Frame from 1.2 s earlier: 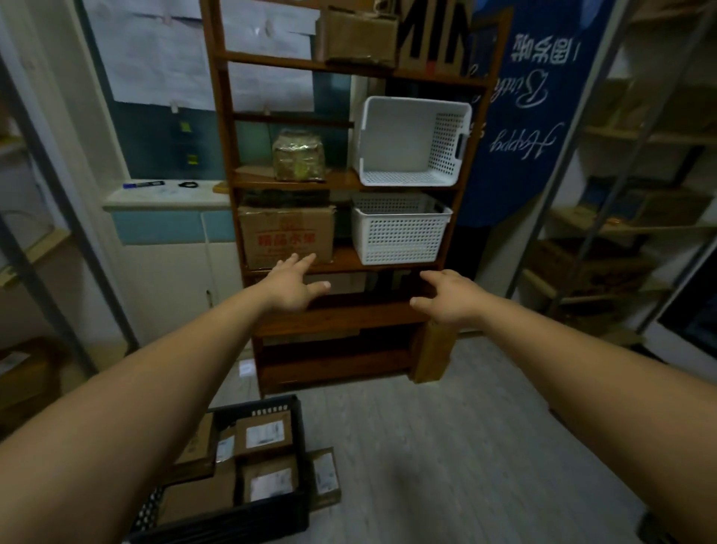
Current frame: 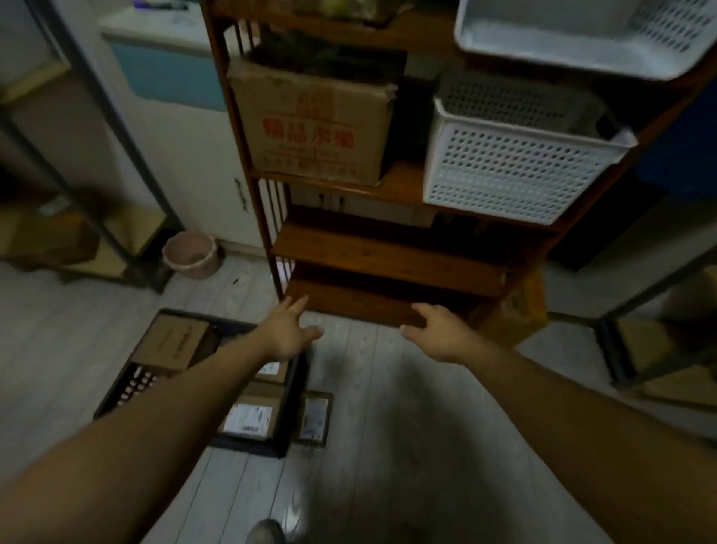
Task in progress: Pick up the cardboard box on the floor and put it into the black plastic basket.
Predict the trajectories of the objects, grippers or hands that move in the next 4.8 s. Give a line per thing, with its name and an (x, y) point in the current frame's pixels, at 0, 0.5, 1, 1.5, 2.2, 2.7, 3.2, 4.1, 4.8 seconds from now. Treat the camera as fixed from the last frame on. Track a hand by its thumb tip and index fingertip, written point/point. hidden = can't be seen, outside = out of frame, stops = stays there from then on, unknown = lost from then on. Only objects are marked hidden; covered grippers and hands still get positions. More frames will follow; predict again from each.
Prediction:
flat cardboard box with white shipping label: (315, 418) (315, 418) (315, 419) (332, 419) (344, 355) (327, 344) (265, 294) outside (76, 235)
left hand: (324, 324)/(309, 290) (323, 410)/(312, 387) (315, 426)/(301, 408) (329, 431)/(319, 414) (331, 382)/(321, 359) (311, 367)/(303, 340) (204, 321)/(202, 262) outside (6, 260)/(10, 204)
right hand: (400, 323)/(413, 300) (354, 402)/(362, 383) (323, 435)/(326, 420) (337, 434)/(337, 422) (347, 376)/(363, 357) (330, 379)/(346, 350) (283, 327)/(353, 259) outside/(47, 194) (116, 272)/(155, 225)

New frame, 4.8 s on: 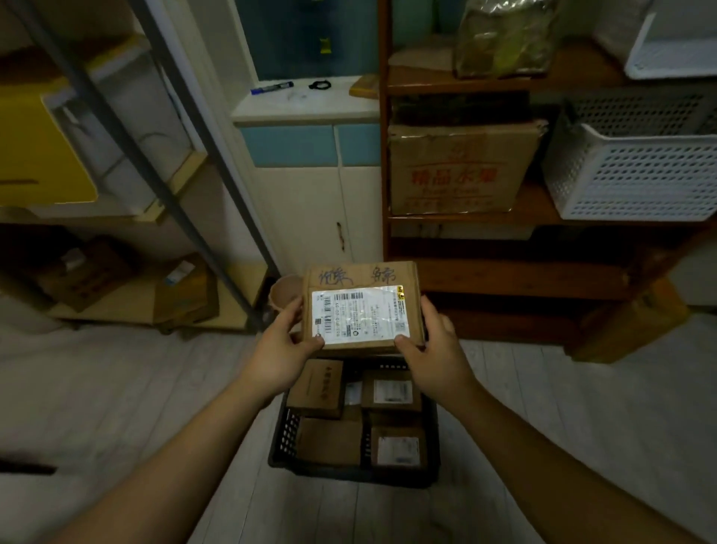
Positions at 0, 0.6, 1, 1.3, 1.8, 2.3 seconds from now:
flat cardboard box with white shipping label: (363, 306) (385, 359) (393, 383) (395, 380) stops
left hand: (324, 336)/(306, 289) (369, 373)/(371, 357) (384, 395)/(376, 384) (382, 400)/(380, 376) (380, 400)/(382, 376) (359, 381)/(353, 357)
right hand: (401, 333)/(417, 287) (403, 381)/(407, 357) (404, 400)/(409, 380) (405, 388)/(416, 364) (402, 377)/(415, 356) (403, 373)/(418, 348)

